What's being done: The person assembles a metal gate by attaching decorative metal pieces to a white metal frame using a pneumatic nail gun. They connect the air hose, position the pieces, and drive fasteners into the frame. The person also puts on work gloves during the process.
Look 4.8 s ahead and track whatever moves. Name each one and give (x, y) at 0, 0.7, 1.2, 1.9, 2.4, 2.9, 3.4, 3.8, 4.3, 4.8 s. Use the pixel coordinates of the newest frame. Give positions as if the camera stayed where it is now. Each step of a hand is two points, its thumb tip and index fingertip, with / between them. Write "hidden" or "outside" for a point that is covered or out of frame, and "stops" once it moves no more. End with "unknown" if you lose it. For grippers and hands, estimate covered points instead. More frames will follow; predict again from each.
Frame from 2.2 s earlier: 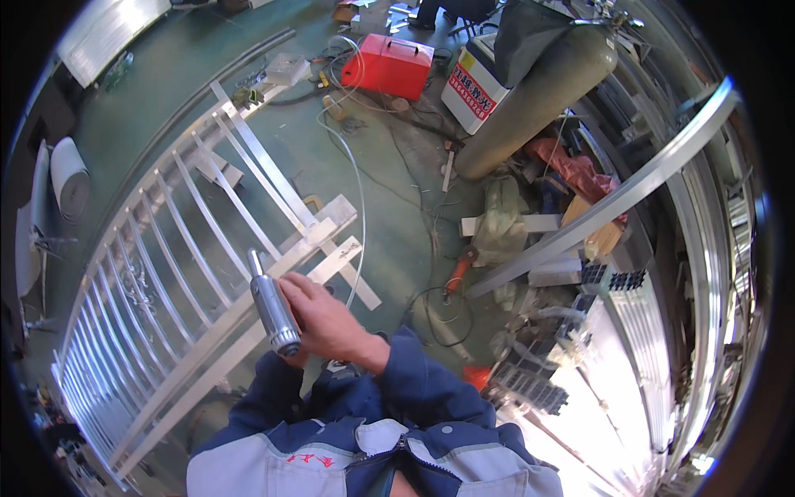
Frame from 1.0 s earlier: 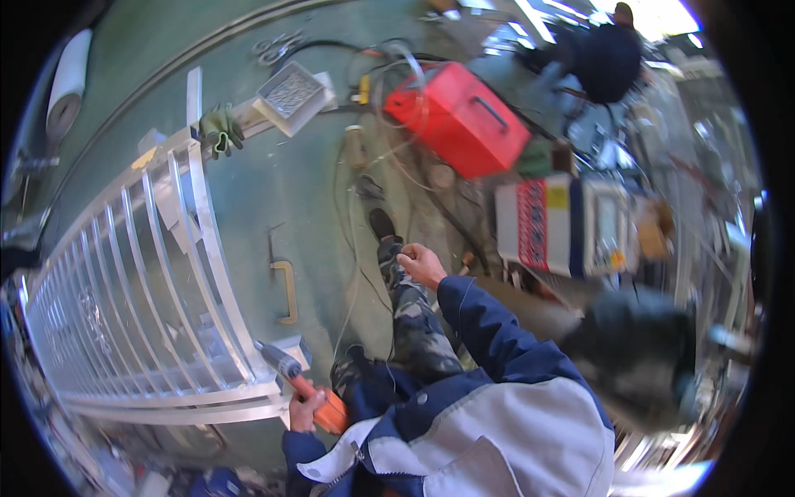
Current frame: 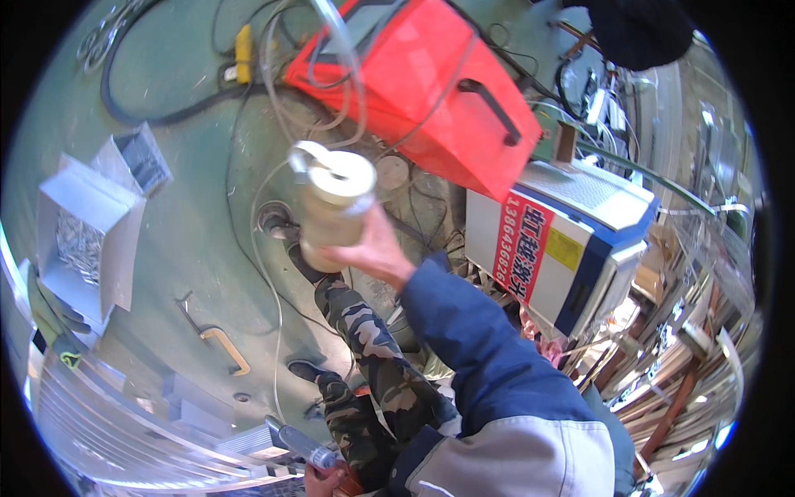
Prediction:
orange and silver pneumatic rivet gun: (325, 465) (306, 453) (317, 447) outside outside outside outside outside outside outside
clear drinking bottle with white lid: (333, 211) (534, 183) (522, 163) (538, 213) stops
left hand: (337, 470)/(327, 460) (319, 457)/(305, 442) (332, 449)/(318, 433) outside/(319, 485) outside outside outside outside outside outside
right hand: (322, 247)/(339, 184) (512, 164)/(528, 154) (493, 150)/(501, 149) outside outside outside outside outside outside outside

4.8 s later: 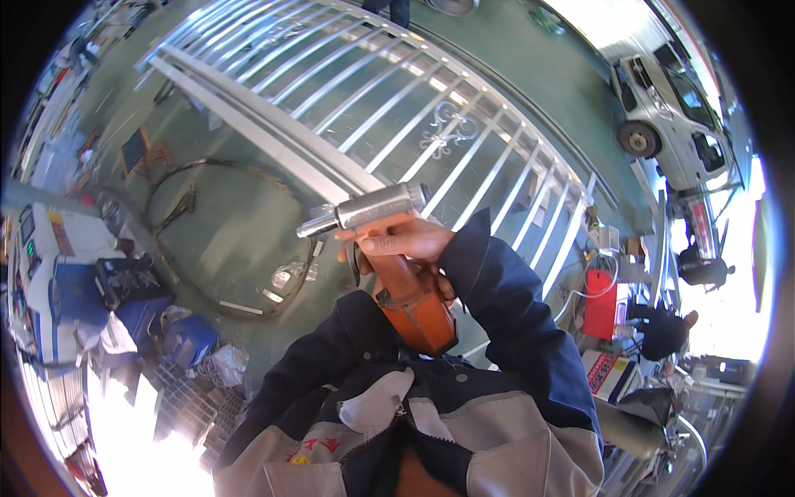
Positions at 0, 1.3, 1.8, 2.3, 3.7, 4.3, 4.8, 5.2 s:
orange and silver pneumatic rivet gun: (400, 276) (478, 174) (467, 167) (465, 166) (465, 169) (468, 166) (468, 169) (463, 172)
left hand: (401, 257)/(434, 259) (399, 173)/(396, 173) (401, 149)/(395, 157) stops
right hand: (370, 244)/(349, 236) (471, 161)/(465, 160) (456, 158)/(456, 158) (455, 159)/(455, 158) (452, 163)/(452, 162) stops

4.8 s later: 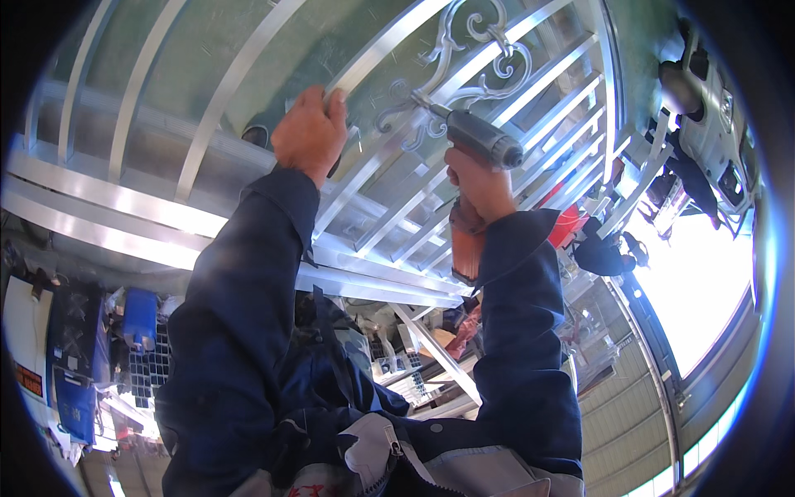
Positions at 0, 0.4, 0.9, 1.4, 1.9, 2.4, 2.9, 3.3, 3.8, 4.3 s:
orange and silver pneumatic rivet gun: (475, 193) (462, 185) (457, 180) (458, 178) (444, 167) (448, 169) (448, 174) (459, 179) (465, 183) (474, 189)
left hand: (338, 94)/(321, 101) (332, 97)/(315, 102) (325, 90)/(308, 95) (327, 85)/(305, 91) (323, 94)/(305, 98) (326, 89)/(307, 96) (329, 91)/(310, 99) (332, 91)/(313, 99) (335, 88)/(314, 97) (341, 89)/(320, 99)
right hand: (449, 154)/(448, 141) (441, 156)/(442, 146) (433, 144)/(434, 135) (439, 136)/(443, 112) (436, 149)/(436, 137) (433, 146)/(435, 138) (433, 150)/(439, 137) (440, 152)/(440, 142) (441, 154)/(442, 136) (453, 162)/(453, 139)

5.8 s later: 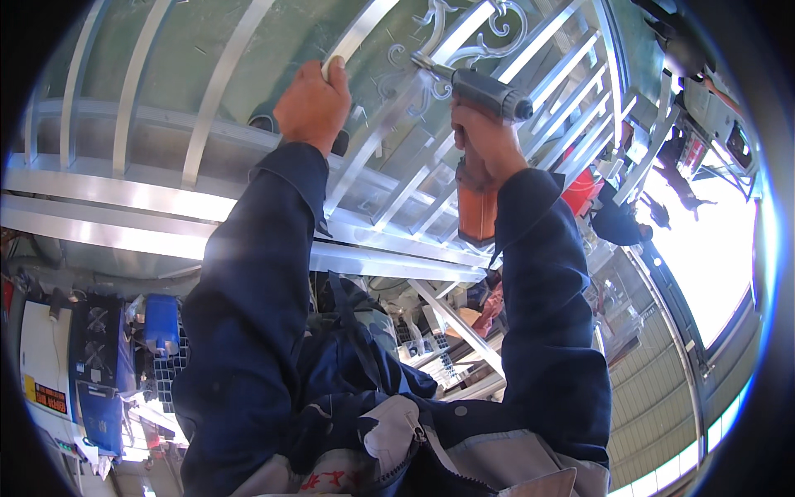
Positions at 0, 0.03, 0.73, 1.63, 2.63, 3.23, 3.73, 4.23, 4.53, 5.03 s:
orange and silver pneumatic rivet gun: (481, 149) (481, 149) (533, 184) (546, 102) (553, 95) (561, 99) (558, 98) stops
right hand: (454, 115)/(452, 105) (454, 114)/(452, 104) (517, 146)/(515, 138) (530, 52)/(529, 41) (536, 45)/(532, 32) (546, 46)/(541, 36) (543, 47)/(536, 35) (541, 48)/(532, 44) (541, 47)/(533, 40) (538, 45)/(534, 34)

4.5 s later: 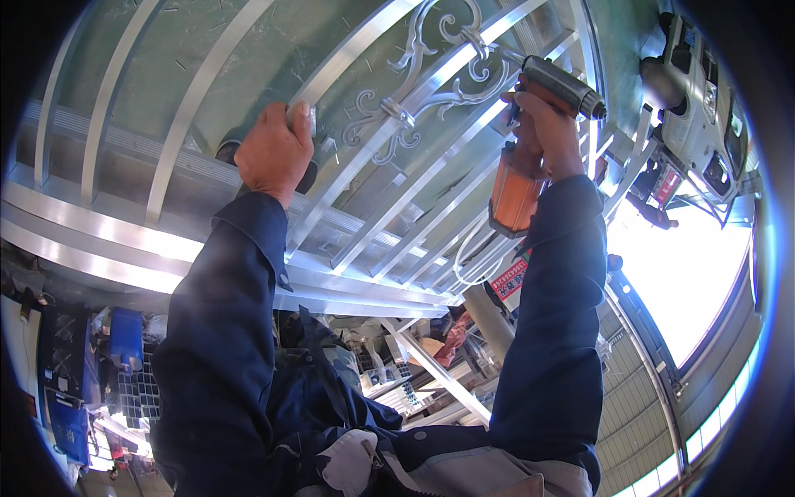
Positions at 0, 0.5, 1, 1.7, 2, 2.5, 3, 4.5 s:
orange and silver pneumatic rivet gun: (528, 147) (527, 144) (510, 140) (520, 123) (499, 139) (510, 138) (526, 133) (518, 187)
left hand: (306, 106)/(285, 115) (306, 106)/(285, 116) (303, 113)/(284, 118) (300, 115)/(283, 121) (291, 115)/(277, 125) (292, 113)/(276, 120) (300, 111)/(282, 117) (285, 93)/(260, 98)
right hand: (519, 94)/(511, 85) (516, 92)/(513, 79) (490, 92)/(489, 86) (494, 92)/(493, 79) (480, 95)/(476, 79) (491, 89)/(483, 80) (498, 87)/(495, 75) (499, 64)/(498, 66)

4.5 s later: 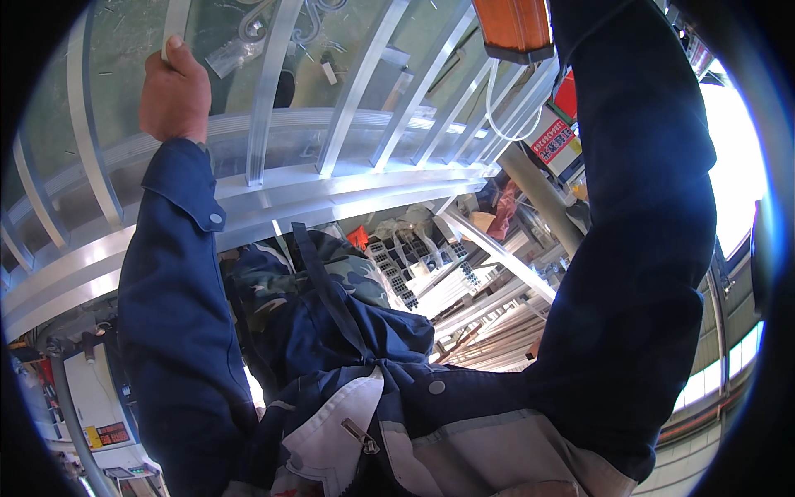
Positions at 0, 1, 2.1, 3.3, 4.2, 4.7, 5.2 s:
orange and silver pneumatic rivet gun: (512, 22) (576, 199) (428, 244) (483, 237) (489, 240) (528, 294) (419, 439)
translucent air hose: (499, 130) (499, 130) (476, 182) (453, 161) (467, 148) stops
left hand: (178, 37)/(168, 54) (142, 35)/(130, 52) (427, 267)/(413, 198) (471, 266)/(444, 187) (476, 269)/(452, 189) (514, 315)/(513, 243) (421, 444)/(415, 404)
right hand: outside (601, 184)/(605, 145) (497, 213)/(502, 196) (462, 159)/(460, 157) (476, 182)/(460, 181) (432, 193)/(424, 194) (432, 204)/(431, 205)

